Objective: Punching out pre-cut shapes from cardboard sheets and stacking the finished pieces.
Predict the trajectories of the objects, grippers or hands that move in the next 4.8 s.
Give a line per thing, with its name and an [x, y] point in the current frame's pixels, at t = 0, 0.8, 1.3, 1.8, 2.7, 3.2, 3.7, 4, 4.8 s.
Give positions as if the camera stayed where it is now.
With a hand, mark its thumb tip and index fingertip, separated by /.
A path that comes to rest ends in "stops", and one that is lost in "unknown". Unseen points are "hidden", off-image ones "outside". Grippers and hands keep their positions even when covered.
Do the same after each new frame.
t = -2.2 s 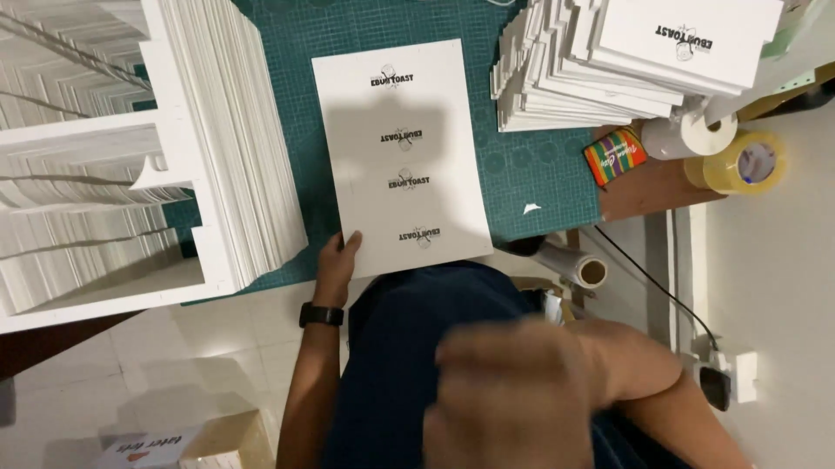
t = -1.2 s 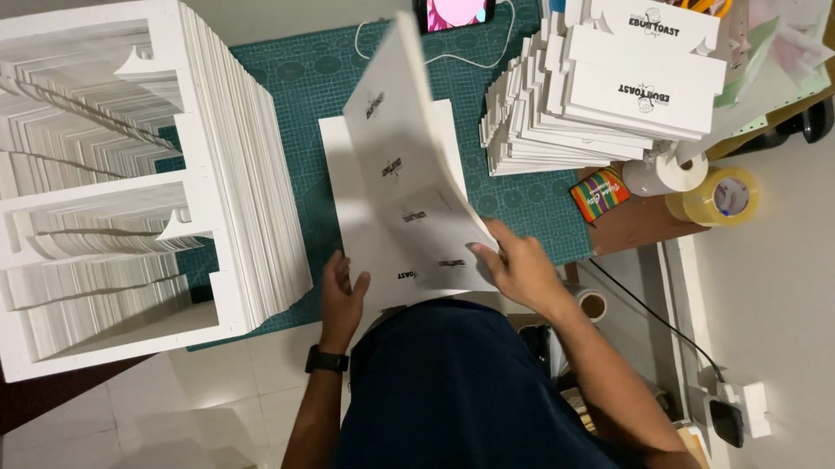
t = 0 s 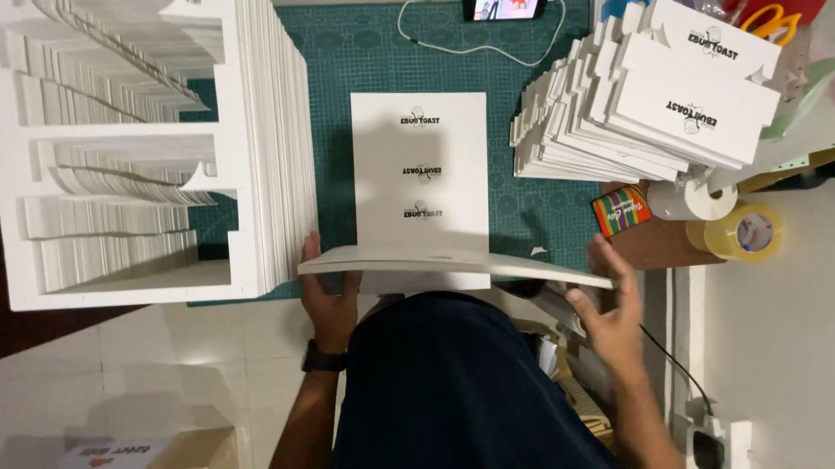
batch of white printed cardboard sheets: [444, 266] [413, 272] [417, 266] [441, 170] [417, 200] [416, 200] [417, 198] [421, 196] [422, 193]
left hand: [352, 265]/[308, 242] [325, 273]/[320, 264] [349, 273]/[294, 253] [397, 241]/[376, 209] [391, 223]/[359, 220] [381, 226]/[369, 235] [381, 245]/[360, 246] [377, 250]/[364, 267] [377, 264]/[366, 280]
right hand: [565, 287]/[590, 250] [517, 302]/[524, 286] [527, 297]/[525, 290] [533, 240]/[536, 240] [396, 227]/[406, 243] [384, 232]/[396, 246] [388, 228]/[397, 244] [390, 260]/[406, 272] [395, 258]/[410, 270]

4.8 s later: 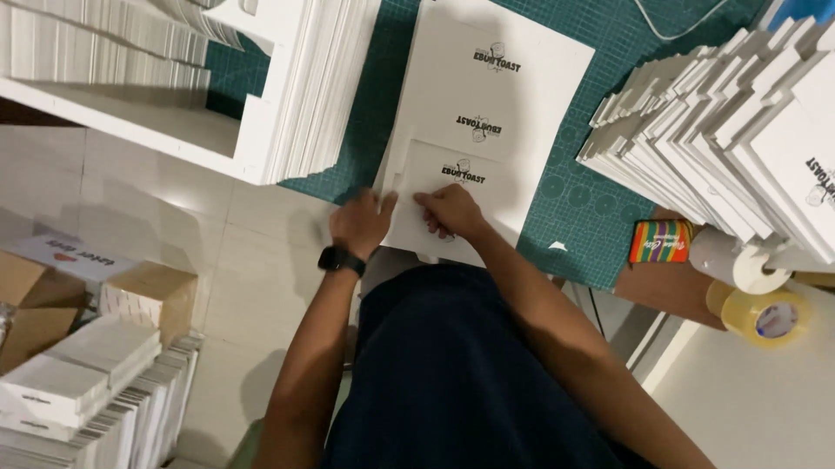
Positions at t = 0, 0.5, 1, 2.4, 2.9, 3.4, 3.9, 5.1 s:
batch of white printed cardboard sheets: [472, 141] [473, 145] [472, 144] [457, 162] [472, 149] [464, 152] [458, 156] [464, 149]
bunch of die-cut cardboard box blanks: [454, 198] [454, 199] [455, 198] [449, 221] [457, 208] [451, 207] stops
left hand: [394, 197]/[375, 208] [430, 226]/[415, 226] [426, 233]/[418, 234] [490, 259]/[510, 189] [485, 226]/[501, 159] [509, 197]/[461, 133] [498, 199]/[455, 134] [487, 256]/[493, 173]
right hand: [415, 199]/[425, 218] [433, 247]/[449, 250] [432, 240]/[445, 245] [490, 253]/[479, 276] [514, 214]/[520, 218] [508, 202]/[517, 204] [499, 223]/[510, 225] [491, 237]/[499, 248]

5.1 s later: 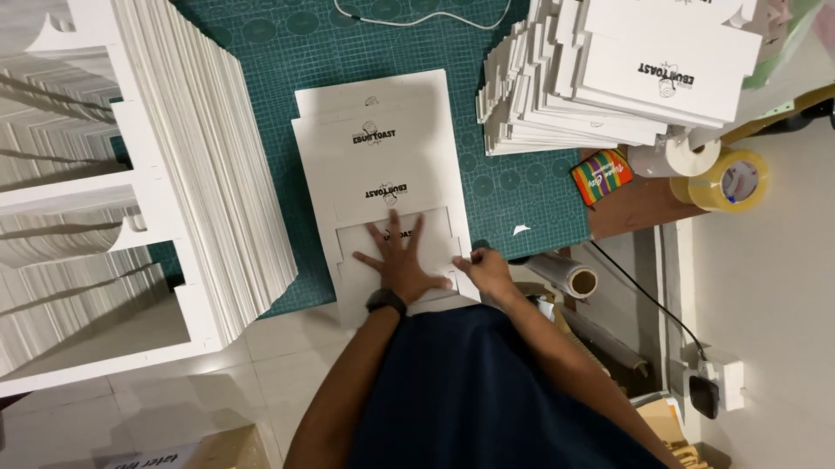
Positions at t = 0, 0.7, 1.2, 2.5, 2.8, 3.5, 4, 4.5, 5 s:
left hand: [455, 281]/[418, 213] [463, 287]/[426, 223] [447, 278]/[428, 223] [343, 300]/[337, 295] [361, 291]/[354, 295] [351, 289]/[361, 309] [374, 301]/[365, 311] [367, 288]/[361, 315] [365, 285]/[365, 309]
right hand: [453, 261]/[469, 263] [435, 268]/[463, 276] [441, 277]/[460, 282] [453, 281]/[478, 251] [368, 278]/[388, 291] [360, 307]/[390, 309] [372, 298]/[394, 302] stops

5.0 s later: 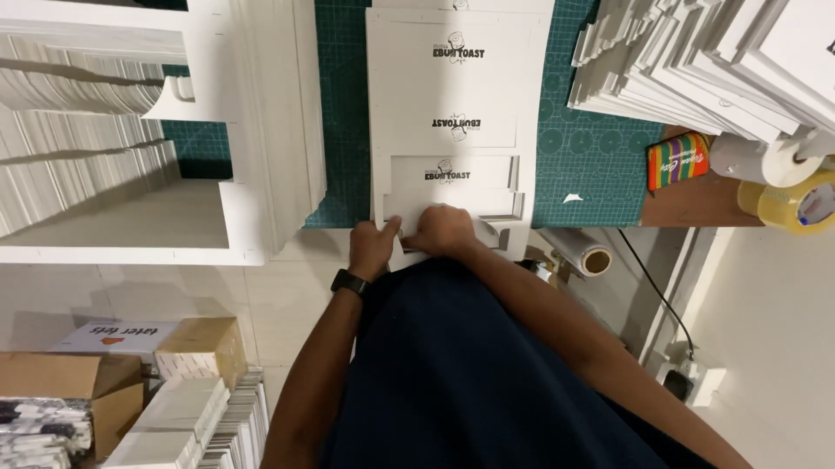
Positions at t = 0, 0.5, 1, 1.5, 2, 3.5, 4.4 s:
batch of white printed cardboard sheets: [451, 143] [458, 140] [464, 148] [480, 135] [466, 146] [474, 155] [433, 151]
bunch of die-cut cardboard box blanks: [450, 202] [449, 202] [451, 204] [447, 204] [455, 211] [445, 319] outside
left hand: [397, 219]/[392, 243] [401, 222]/[385, 243] [402, 229]/[386, 251] [436, 242]/[412, 267] [358, 203]/[386, 216] [417, 360]/[405, 357] [435, 264]/[441, 251]
right hand: [405, 241]/[426, 242] [401, 241]/[422, 238] [405, 238]/[423, 235] [407, 230]/[415, 230] [457, 289]/[457, 256] [490, 298]/[466, 289] [817, 116]/[775, 141]

